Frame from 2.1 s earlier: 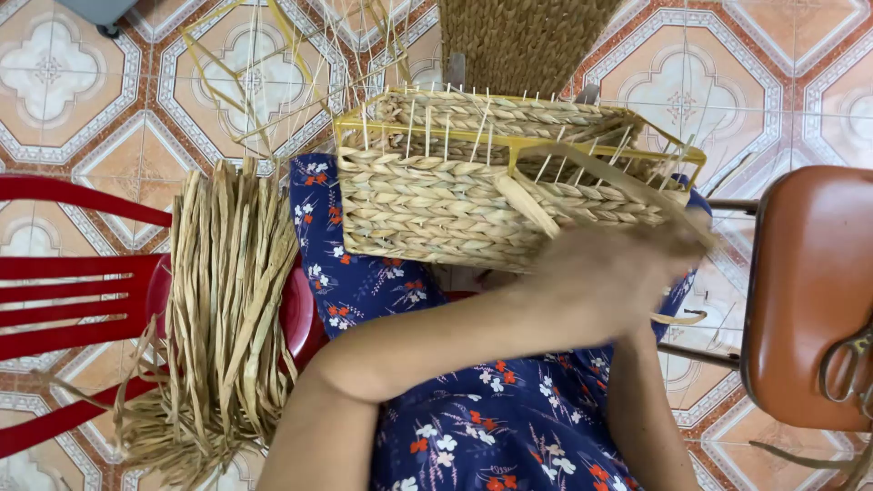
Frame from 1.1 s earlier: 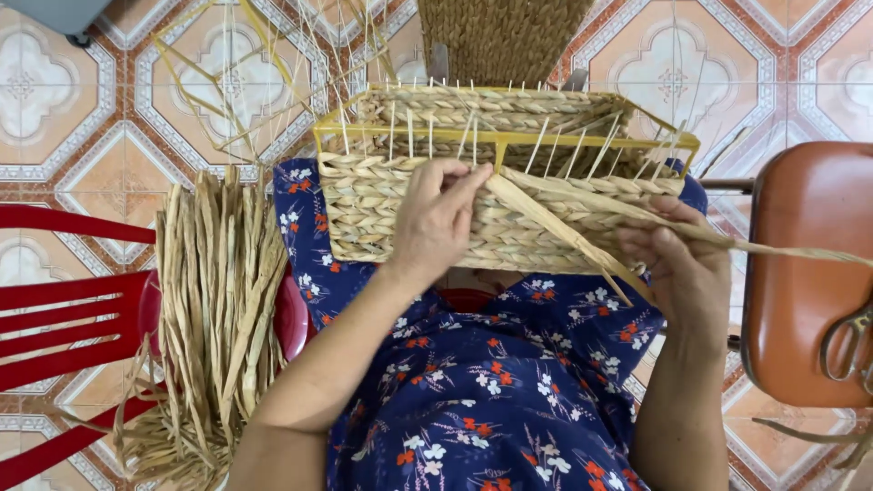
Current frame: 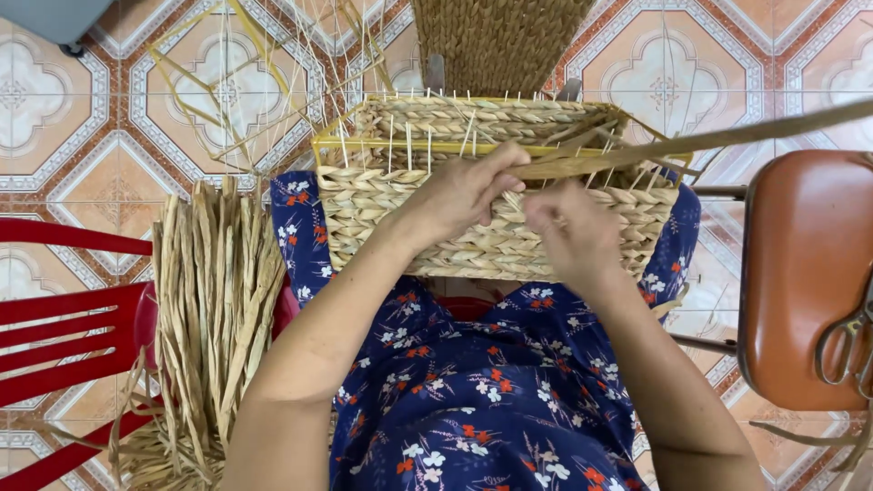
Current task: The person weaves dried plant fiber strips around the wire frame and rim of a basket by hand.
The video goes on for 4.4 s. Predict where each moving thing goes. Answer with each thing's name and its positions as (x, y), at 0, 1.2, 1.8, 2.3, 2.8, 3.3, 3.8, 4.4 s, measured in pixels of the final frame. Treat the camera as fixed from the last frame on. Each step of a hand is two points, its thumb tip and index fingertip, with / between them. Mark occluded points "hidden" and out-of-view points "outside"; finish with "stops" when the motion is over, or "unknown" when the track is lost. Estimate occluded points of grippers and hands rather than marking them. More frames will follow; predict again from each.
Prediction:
dried fiber strip: (682, 145) (674, 117) (608, 190) (629, 192) (608, 204) (685, 158) (615, 197) (628, 198)
dried fiber strip: (525, 205) (763, 242) (575, 240) (580, 238) (767, 224) (736, 227) (592, 241) (614, 213)
left hand: (520, 179)/(522, 169) (537, 183)/(526, 183) (542, 181)/(562, 169) (538, 193)/(537, 162) (565, 200)/(565, 203) (541, 199)/(549, 186) (571, 175)/(579, 175) (593, 203)/(587, 191)
right hand: (530, 210)/(533, 207) (575, 197)/(569, 175) (615, 199)/(636, 180) (614, 225)/(646, 205) (625, 197)/(623, 200) (573, 192)/(572, 175) (625, 208)/(644, 197) (630, 223)/(633, 216)

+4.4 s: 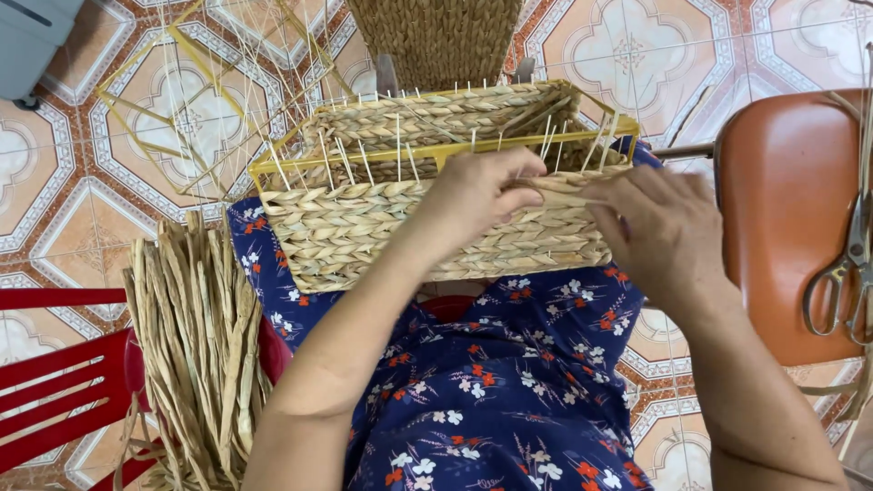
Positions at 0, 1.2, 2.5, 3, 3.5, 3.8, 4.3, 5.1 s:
dried fiber strip: (580, 184) (584, 179) (688, 164) (591, 179) (606, 180) (654, 141) (603, 174) (618, 186)
dried fiber strip: (573, 199) (569, 218) (589, 194) (574, 210) (588, 208) (582, 191) (589, 214) hidden
left hand: (547, 193)/(541, 181) (508, 157)/(506, 151) (552, 165)/(562, 166) (555, 164)/(565, 162) (571, 172)/(565, 174) (567, 174)/(557, 177) (564, 172)/(564, 179) (599, 195)/(593, 187)
right hand: (585, 209)/(587, 202) (605, 188)/(629, 176) (564, 211)/(563, 198) (604, 187)/(618, 183) (609, 219)/(620, 220) (601, 185)/(601, 178) (607, 180)/(621, 151) (610, 204)/(613, 192)

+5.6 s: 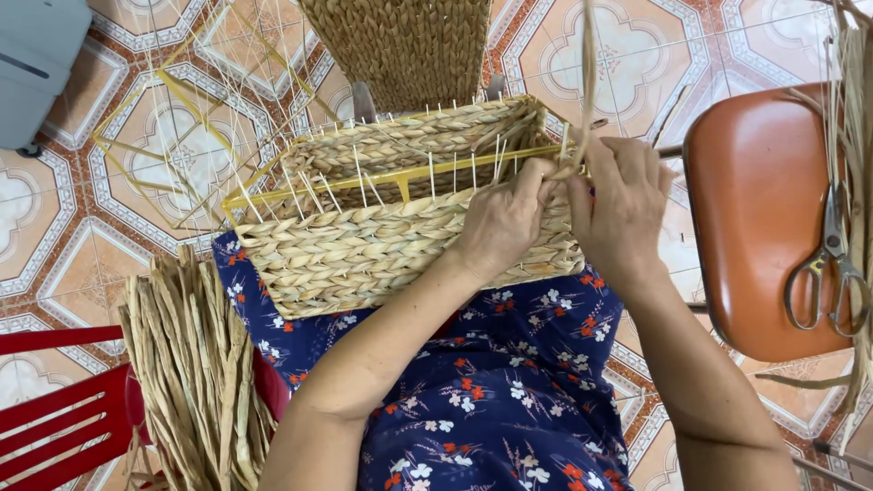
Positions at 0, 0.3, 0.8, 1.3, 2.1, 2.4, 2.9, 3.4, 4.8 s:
woven basket with yellow wire frame: (409, 205) (408, 204) (411, 204) (409, 203) (407, 203) (407, 203) (416, 204) (465, 188) (469, 192)
dried fiber strip: (588, 95) (562, 88) (586, 183) (589, 173) (657, 98) (615, 100) (587, 151) (648, 164) (633, 180)
dried fiber strip: hidden (566, 195) (598, 224) (577, 208) (591, 217) (590, 210) (607, 199) hidden hidden
left hand: (551, 181)/(546, 178) (552, 169)/(552, 167) (569, 164)/(558, 175) (548, 188)/(562, 127) (577, 182)/(563, 180) (569, 167)/(566, 168) (313, 232)/(319, 216) (142, 352)/(130, 349) (22, 287)/(63, 271)
right hand: (578, 175)/(589, 131) (588, 162)/(593, 162) (603, 182)/(609, 180) (601, 241)/(604, 224) (609, 160)/(609, 143) (581, 147)/(588, 132) (618, 174)/(607, 159) (707, 165)/(685, 154) (664, 181)/(658, 180)

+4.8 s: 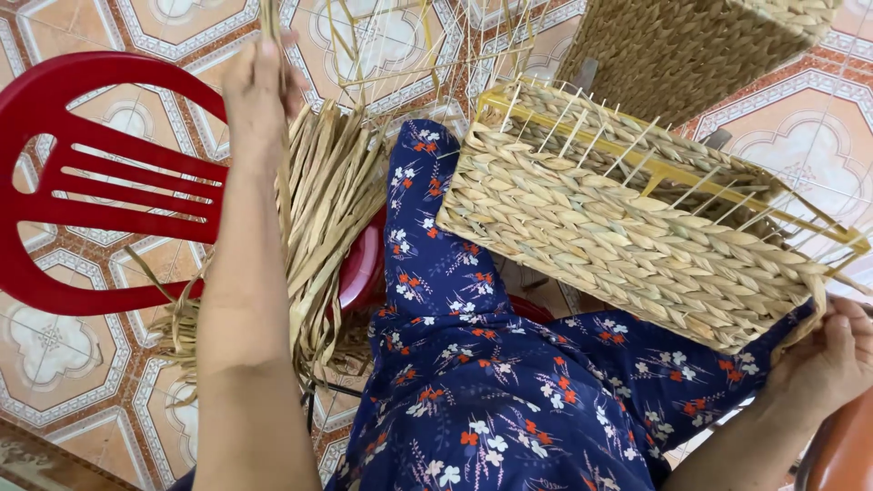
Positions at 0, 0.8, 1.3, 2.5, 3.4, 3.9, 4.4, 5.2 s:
woven basket with yellow wire frame: (641, 211) (645, 189) (607, 178) (608, 177) (601, 178) (710, 280) (654, 258) (639, 238)
dried fiber strip: (816, 300) outside outside (770, 306) (789, 243) (812, 218) (637, 293) (636, 296)
long dried fiber strip: (273, 68) outside outside outside (854, 219) outside (633, 415) (606, 390)
left hand: (267, 35)/(295, 45) outside (767, 254)/(773, 236) (779, 234)/(747, 254) (790, 232)/(750, 244) (662, 170)/(631, 191) (498, 232)/(501, 226) (505, 241)/(506, 226)
right hand: (837, 320)/(834, 316) outside outside (791, 257)/(798, 240) (826, 247)/(837, 234) outside/(862, 282) (728, 366)/(750, 332) (716, 355)/(743, 339)

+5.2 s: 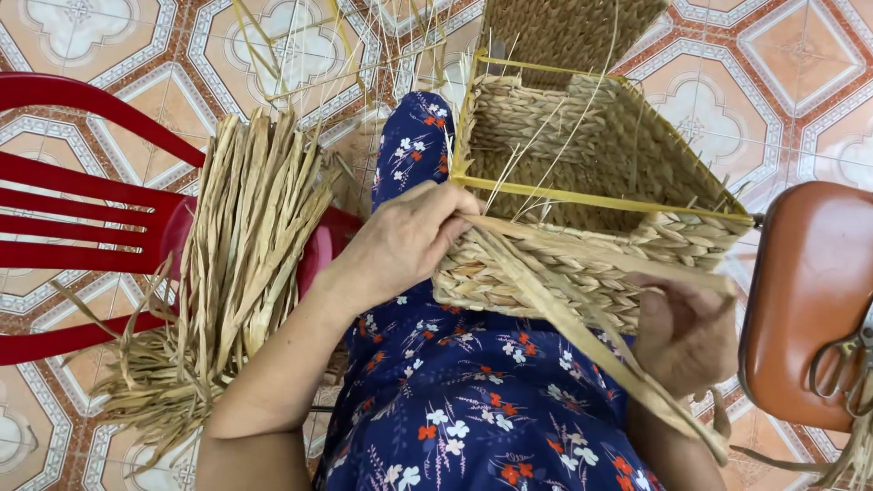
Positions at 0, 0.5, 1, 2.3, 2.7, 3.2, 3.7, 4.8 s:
dried fiber strip: (593, 252) (539, 239) (520, 235) (648, 245) (557, 281) (536, 262) (576, 227) (440, 209)
long dried fiber strip: (587, 341) (547, 355) (547, 354) (661, 213) (717, 285) (671, 251) (817, 256) (625, 292)
left hand: (468, 223)/(468, 208) (456, 216)/(463, 207) (481, 218)/(497, 208) (502, 221)/(508, 206) (520, 229)/(541, 214) (489, 224)/(480, 198) (531, 251)/(522, 225) (526, 234)/(525, 218)
right hand: (669, 292)/(687, 274) (498, 237)/(502, 230) (549, 255)/(559, 234) (530, 254)/(533, 241) (557, 254)/(584, 221) (560, 280)/(578, 266) (608, 207)/(623, 200) (511, 211)/(509, 222)

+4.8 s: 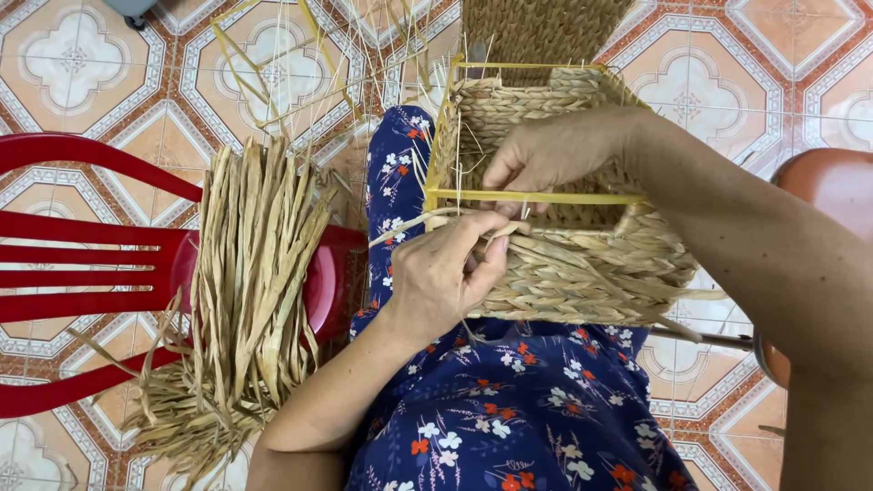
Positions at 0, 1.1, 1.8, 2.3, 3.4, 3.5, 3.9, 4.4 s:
woven basket with yellow wire frame: (557, 202) (568, 192) (575, 205) (571, 205) (568, 198) (566, 197) (568, 198) (577, 198)
dried fiber strip: (416, 222) (574, 179) (588, 169) (461, 250) (555, 324) (565, 316) (581, 315) (587, 306)
long dried fiber strip: (607, 286) (606, 244) (865, 307) (594, 179) (588, 358) (607, 336) (634, 325) (647, 317)
left hand: (503, 237)/(500, 222) (554, 198)/(536, 202) (556, 199)/(542, 194) (529, 204)/(520, 194) (483, 215)/(469, 211) (477, 215)/(467, 211) (480, 219)/(473, 204) (491, 225)/(486, 211)
right hand: (492, 215)/(493, 225) (625, 235)/(632, 209) (590, 250)/(606, 225) (557, 229)/(579, 210) (531, 200)/(498, 177) (534, 205)/(488, 165) (518, 194)/(485, 177) (502, 159)/(493, 153)

